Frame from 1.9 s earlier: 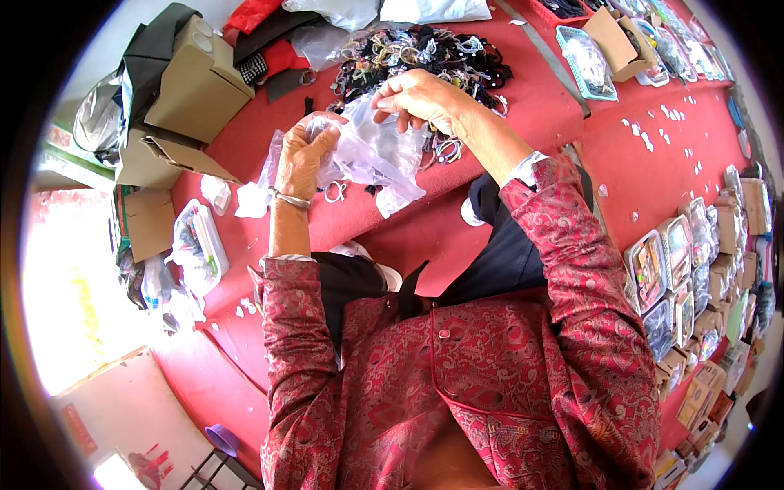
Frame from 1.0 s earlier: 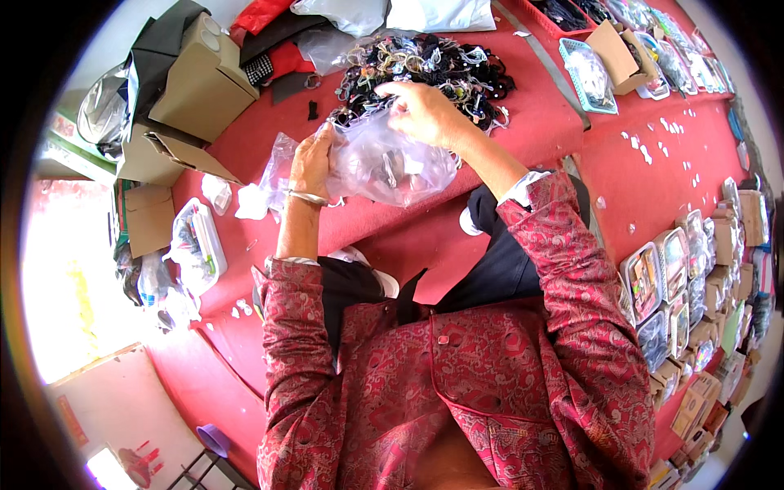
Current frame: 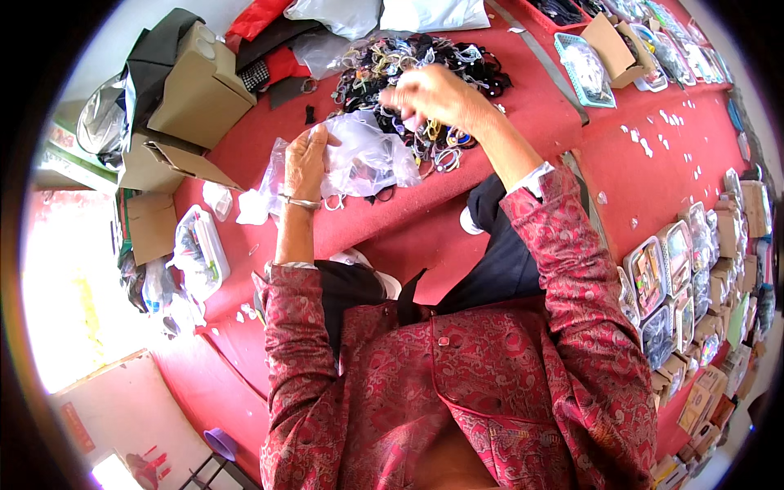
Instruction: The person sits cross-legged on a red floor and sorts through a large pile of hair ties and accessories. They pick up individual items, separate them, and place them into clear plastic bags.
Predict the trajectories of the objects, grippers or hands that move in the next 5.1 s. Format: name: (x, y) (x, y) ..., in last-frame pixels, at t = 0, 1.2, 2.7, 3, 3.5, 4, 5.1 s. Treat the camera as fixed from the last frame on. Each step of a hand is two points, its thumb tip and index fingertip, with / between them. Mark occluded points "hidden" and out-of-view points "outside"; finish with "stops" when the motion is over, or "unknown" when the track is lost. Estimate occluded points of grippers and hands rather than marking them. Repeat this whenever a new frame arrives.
clear plastic bag: (365, 157) (368, 169) (384, 178) (378, 177) (382, 169) (382, 171) (372, 171)
left hand: (321, 125)/(336, 145) (318, 139)/(328, 157) (332, 144)/(315, 107) (343, 142)/(322, 105) (338, 144)/(334, 133) (344, 142)/(345, 134) (357, 145)/(347, 164)
right hand: (381, 114)/(390, 110) (407, 80)/(410, 84) (353, 115)/(369, 130) (358, 126)/(360, 121) (353, 98)/(357, 123) (358, 94)/(357, 108) (359, 92)/(366, 104)

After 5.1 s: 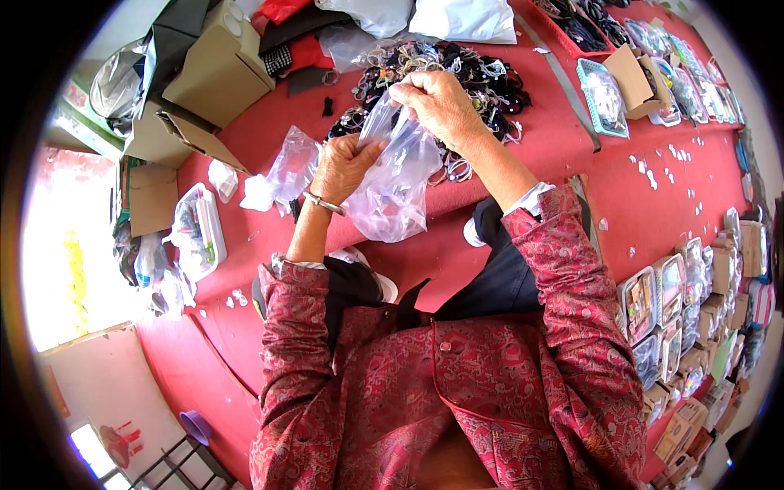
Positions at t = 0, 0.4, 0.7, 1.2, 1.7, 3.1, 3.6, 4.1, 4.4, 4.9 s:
clear plastic bag: (393, 171) (398, 185) (399, 170) (380, 132) (392, 116) (380, 156) (418, 138) (507, 136) (494, 162) (439, 147)
left hand: (382, 143)/(368, 161) (386, 146)/(370, 127) (345, 132)/(351, 140) (322, 140)/(325, 144) (334, 147)/(333, 145) (340, 150)/(340, 146) (356, 136)/(355, 143) (471, 110)/(458, 126) (455, 157)/(442, 172) (394, 128)/(392, 152)
right hand: (393, 91)/(397, 104) (377, 121)/(382, 128) (384, 99)/(400, 82) (438, 102)/(439, 104) (437, 82)/(432, 96) (373, 169)/(370, 164) (448, 141)/(451, 137) (518, 157)/(518, 159) (517, 167)/(512, 165) (453, 153)/(443, 149)

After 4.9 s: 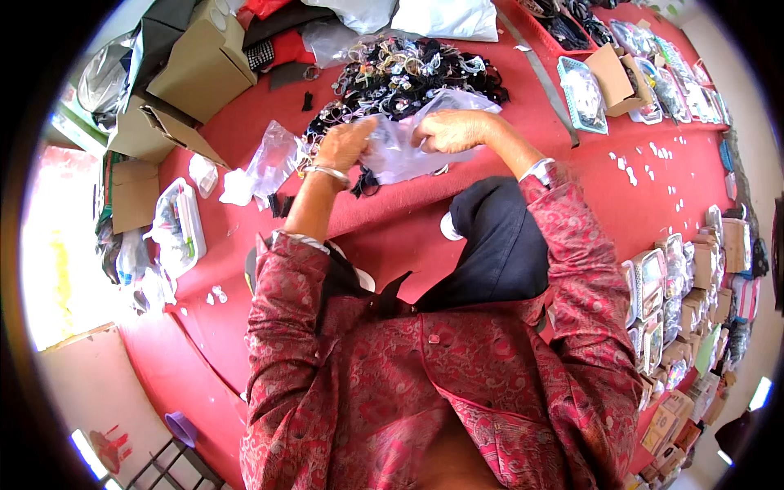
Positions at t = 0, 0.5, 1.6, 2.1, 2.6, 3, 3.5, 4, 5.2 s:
clear plastic bag: (410, 141) (330, 145) (287, 132) (302, 133) (282, 137) (259, 139) (264, 128) (278, 128) (292, 126)
bunch of light-colored hair ties: hidden hidden hidden (403, 136) (395, 164) (401, 170) (364, 138) (366, 137) (385, 160)
left hand: (366, 122)/(364, 146) (283, 118)/(299, 125) (263, 125)/(274, 124) (265, 125)/(276, 125) (232, 125)/(241, 122) (216, 127)/(225, 124) (227, 121)/(234, 117) (231, 121)/(240, 118) (249, 117)/(259, 117)
right hand: (424, 146)/(414, 142) (435, 107)/(442, 105) (397, 163)/(393, 157) (406, 125)/(406, 120) (402, 162)/(402, 151) (407, 169)/(406, 159) (370, 138)/(370, 124) (370, 129)/(375, 124) (392, 152)/(396, 149)

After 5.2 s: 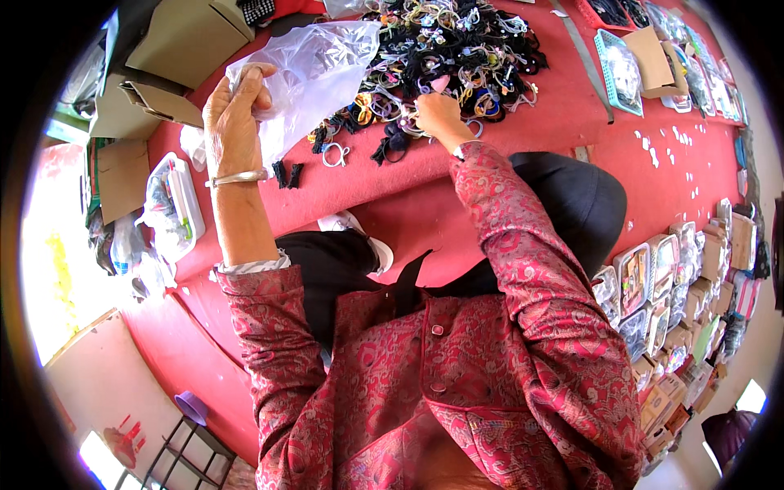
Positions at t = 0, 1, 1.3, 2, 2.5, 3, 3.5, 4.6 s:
clear plastic bag: (314, 81) (312, 77) (335, 74) (373, 74) (440, 109) (431, 137) (410, 136) (429, 137)
bunch of light-colored hair ties: (413, 120) (536, 19) (461, 10) (422, 75) (463, 83) (429, 135) (428, 149) (406, 138)
left hand: (252, 70)/(267, 70) (254, 69)/(270, 69) (312, 67)/(329, 69) (378, 130)/(370, 131) (397, 129)/(409, 143) (387, 123)/(392, 129) (344, 107)/(349, 116) (381, 131)/(395, 132)
right hand: (422, 112)/(426, 109) outside outside (424, 54)/(426, 57) (470, 68)/(464, 68) (445, 109)/(449, 108) (459, 115)/(460, 113) (423, 75)/(425, 75)

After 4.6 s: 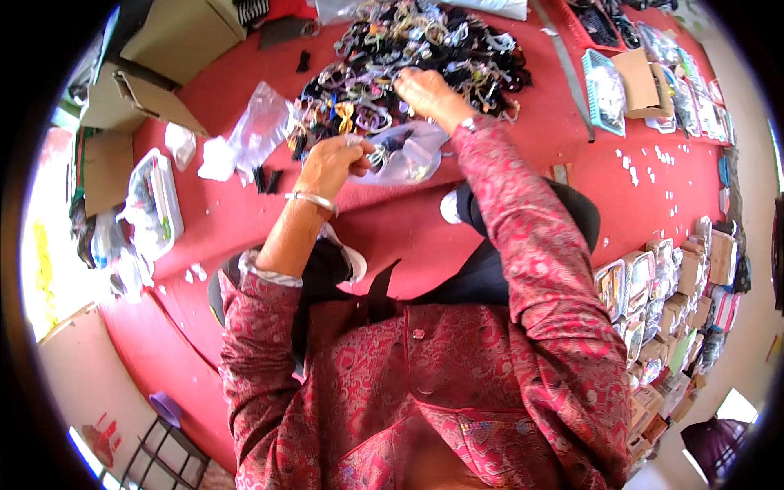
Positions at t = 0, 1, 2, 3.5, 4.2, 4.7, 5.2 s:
clear plastic bag: (404, 154) (380, 161) (378, 150) (416, 31) (419, 2) (399, 117) (337, 115)
left hand: (358, 147)/(371, 147) (354, 161)/(367, 159) (341, 86)/(354, 73) (367, 2)/(357, 5) (309, 45)/(299, 30) (354, 119)/(323, 120) (283, 108)/(278, 116)
right hand: (405, 89)/(407, 89) (393, 150)/(392, 147) (344, 118)/(331, 106) (453, 23)/(446, 26) outside (346, 146)/(343, 137) (363, 144)/(384, 135)

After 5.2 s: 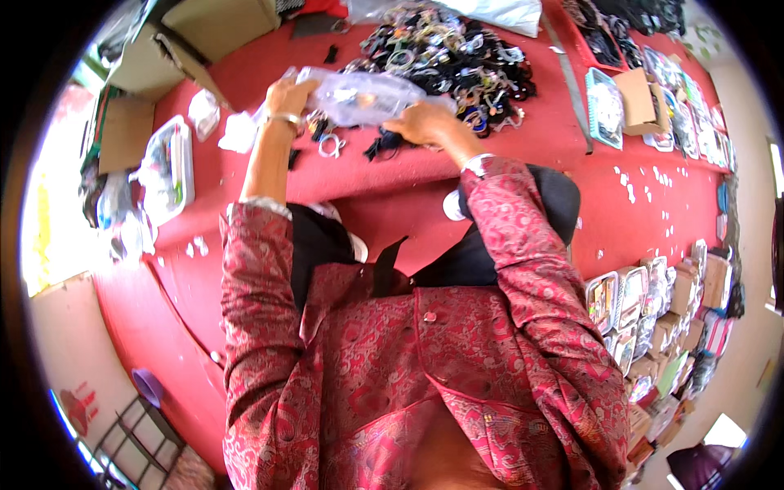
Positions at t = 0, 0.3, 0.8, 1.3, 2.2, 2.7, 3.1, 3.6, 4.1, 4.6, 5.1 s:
clear plastic bag: (361, 98) (328, 98) (248, 112) (256, 99) (342, 119) (334, 135) stops
small handful of assorted hair ties: hidden hidden hidden hidden (414, 102) (408, 88) (409, 102) (432, 65) (475, 59) (404, 72) (434, 45)
left hand: (314, 85)/(309, 92) (283, 76)/(276, 81) (185, 96)/(192, 100) (214, 82)/(220, 77) (309, 95)/(298, 90) (298, 104)/(295, 97) (303, 99)/(300, 94) (306, 102)/(301, 98) stops
right hand: (381, 126)/(400, 123) (374, 75)/(396, 93) (342, 152)/(342, 152) (339, 141)/(344, 145) (416, 108)/(418, 111) (412, 83)/(405, 85) (416, 93)/(416, 92) (432, 62)/(431, 67) (477, 49)/(468, 50) (405, 72)/(406, 67) (437, 40)/(431, 33)

